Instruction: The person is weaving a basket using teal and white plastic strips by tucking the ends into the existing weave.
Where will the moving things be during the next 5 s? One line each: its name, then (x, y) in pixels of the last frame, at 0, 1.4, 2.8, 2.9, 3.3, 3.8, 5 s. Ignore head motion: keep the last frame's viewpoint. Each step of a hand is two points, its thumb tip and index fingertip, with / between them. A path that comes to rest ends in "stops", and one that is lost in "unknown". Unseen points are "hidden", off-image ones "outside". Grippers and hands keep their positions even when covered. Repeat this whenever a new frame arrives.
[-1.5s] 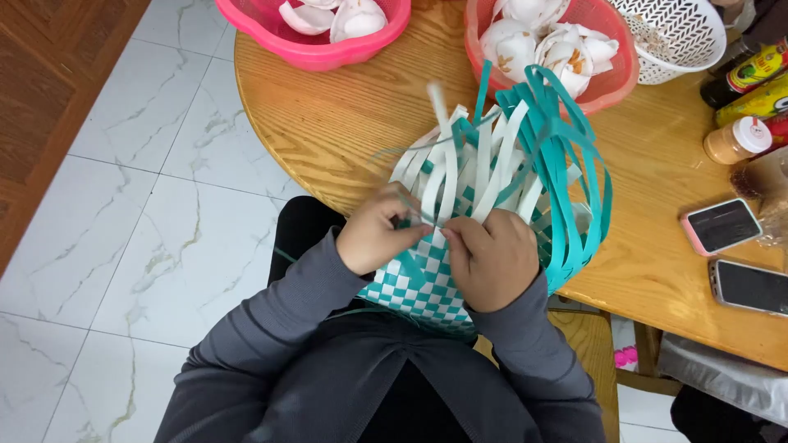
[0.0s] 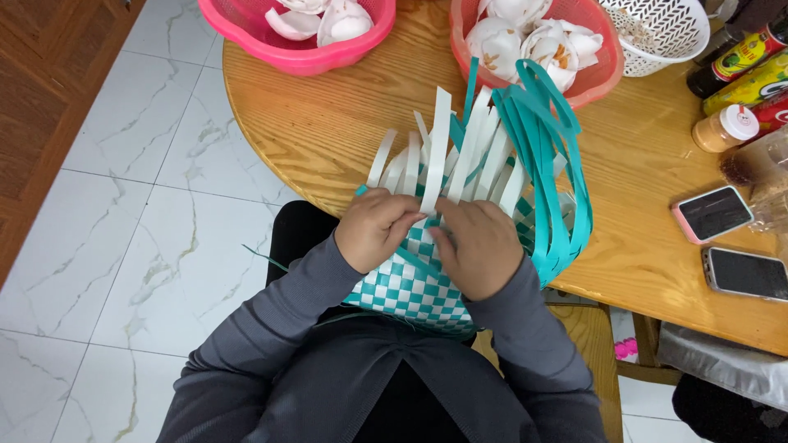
left hand: (421, 212)/(420, 215) (381, 261)/(380, 245) (406, 223)/(388, 222) (403, 235)/(393, 224) (403, 264)/(400, 269) (393, 220)/(401, 219) (398, 240)/(390, 239)
right hand: (434, 227)/(436, 207) (418, 236)/(437, 217) (425, 229)/(437, 234) (428, 226)/(443, 233) (416, 214)/(435, 225) (417, 223)/(434, 238) (526, 265)/(521, 261)

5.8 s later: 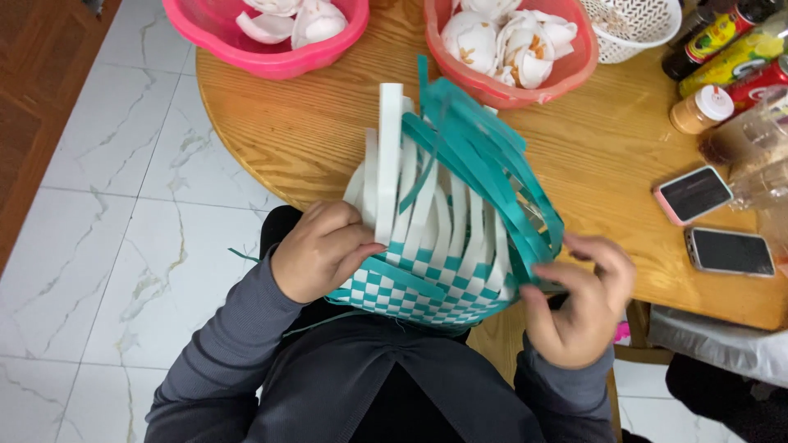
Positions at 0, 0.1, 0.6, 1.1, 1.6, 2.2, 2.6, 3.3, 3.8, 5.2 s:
left hand: (380, 246)/(372, 243) (384, 241)/(376, 241) (374, 244)/(380, 239) (348, 236)/(308, 223) (357, 241)/(369, 245) (375, 215)/(361, 223) (360, 225)/(356, 227) (367, 244)/(386, 236) (355, 224)/(355, 219) (349, 228)/(344, 217)
right hand: (523, 284)/(538, 268) (498, 314)/(504, 302) (377, 249)/(386, 197) (387, 248)/(397, 245) (380, 235)/(389, 241) (375, 235)/(383, 237) (368, 222)/(389, 246) (376, 216)/(400, 241) (366, 224)/(389, 238) (374, 230)/(396, 218)

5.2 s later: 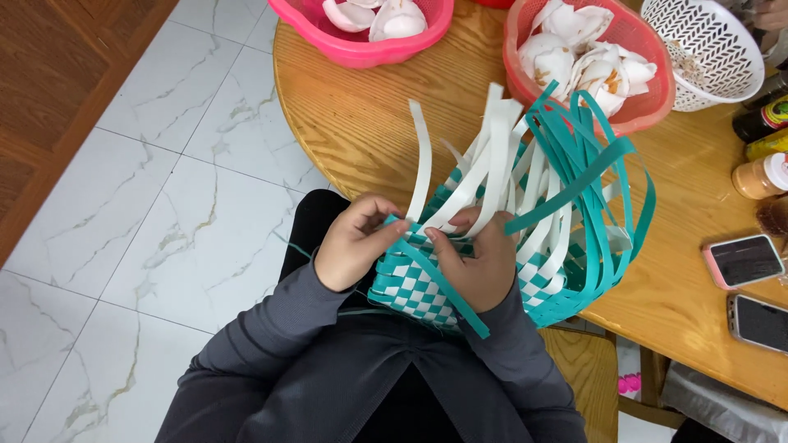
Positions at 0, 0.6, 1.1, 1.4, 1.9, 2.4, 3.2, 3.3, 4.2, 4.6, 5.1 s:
left hand: (403, 222)/(400, 210) (411, 221)/(420, 214) (415, 242)/(412, 235) (401, 225)/(401, 196) (415, 216)/(420, 213) (411, 233)/(413, 226) (443, 278)/(441, 254) (431, 291)/(429, 271) (414, 254)/(402, 262) (408, 246)/(397, 252) (416, 244)/(407, 243)

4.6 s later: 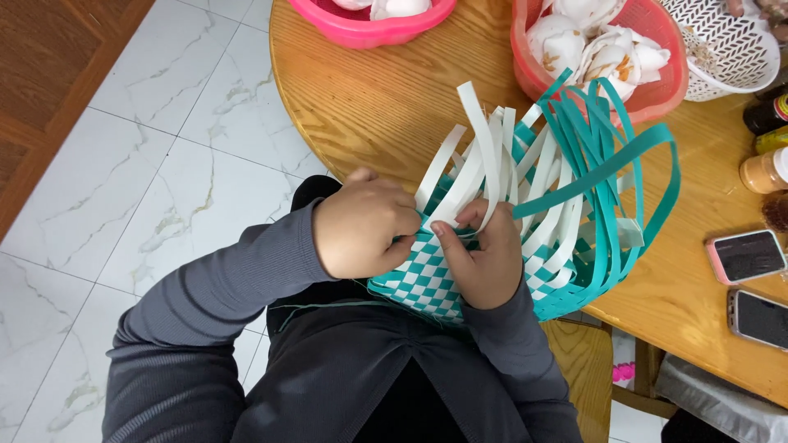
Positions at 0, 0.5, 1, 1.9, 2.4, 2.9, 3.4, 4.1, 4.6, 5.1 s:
left hand: (408, 237)/(396, 243) (416, 235)/(406, 234) (430, 238)/(416, 232) (414, 223)/(413, 221) (455, 243)/(429, 201) (426, 224)/(411, 185) (413, 236)/(397, 201) (425, 221)/(404, 167) (430, 221)/(414, 164) (476, 258)/(473, 250)
right hand: (439, 221)/(466, 220) (441, 218)/(469, 214) (440, 215)/(468, 211) (448, 207)/(466, 203) (446, 213)/(459, 204) (444, 208)/(455, 203) (450, 204)/(464, 202) (447, 204)/(460, 204) (449, 202)/(463, 202) (447, 201)/(457, 190)

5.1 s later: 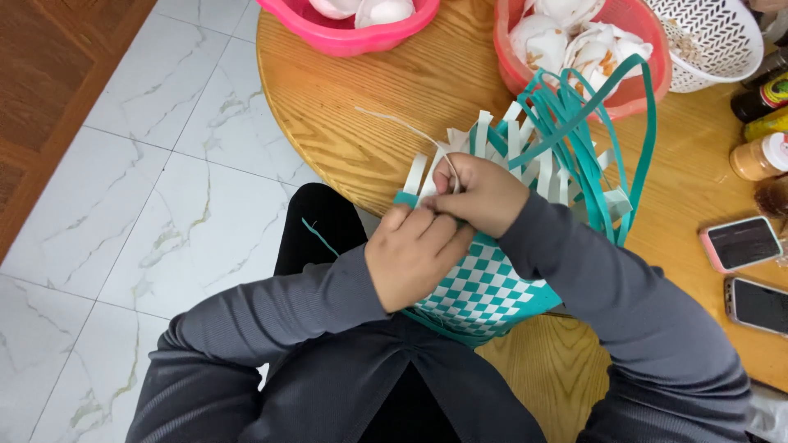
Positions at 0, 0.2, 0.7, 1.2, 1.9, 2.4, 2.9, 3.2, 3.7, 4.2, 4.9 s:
left hand: (462, 256)/(460, 249) (477, 260)/(469, 249) (437, 268)/(449, 267) (433, 238)/(435, 242) (441, 223)/(429, 232) (437, 240)/(410, 212) (429, 226)/(424, 211) (435, 235)/(436, 223) (441, 219)/(421, 217) (438, 223)/(451, 221) (456, 226)/(431, 210)
right hand: (433, 201)/(442, 191) (430, 200)/(439, 188) (416, 217)/(427, 208) (424, 199)/(437, 192) (429, 198)/(439, 190) (433, 197)/(444, 189) (429, 196)/(439, 189) (437, 200)/(442, 190) (434, 198)/(441, 188) (443, 201)/(442, 185) (430, 201)/(436, 189)

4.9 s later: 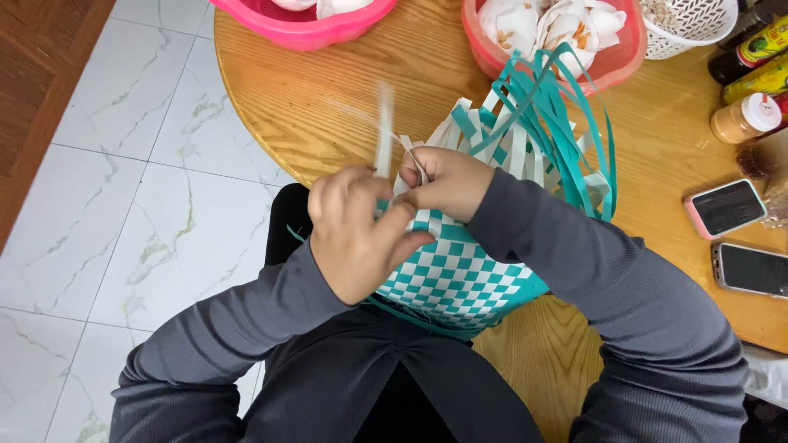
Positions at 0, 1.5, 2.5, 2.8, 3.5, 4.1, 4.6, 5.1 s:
teal and white woven basket: (470, 228) (476, 227) (420, 214) (401, 209) (394, 218) (416, 218) (414, 210) (411, 210)
left hand: (431, 226)/(403, 213) (453, 236)/(453, 236) (402, 192)/(398, 194) (365, 195)/(371, 174) (318, 222)/(341, 217) (377, 217)/(375, 206) (367, 233)/(372, 220) (380, 236)/(379, 218)
right hand: (405, 200)/(410, 187) (398, 190)/(407, 173) (333, 155)/(343, 138) (316, 149)/(323, 136) (346, 207)/(357, 196) (345, 224)/(355, 189) (429, 259)/(443, 232) (431, 233)/(440, 221)

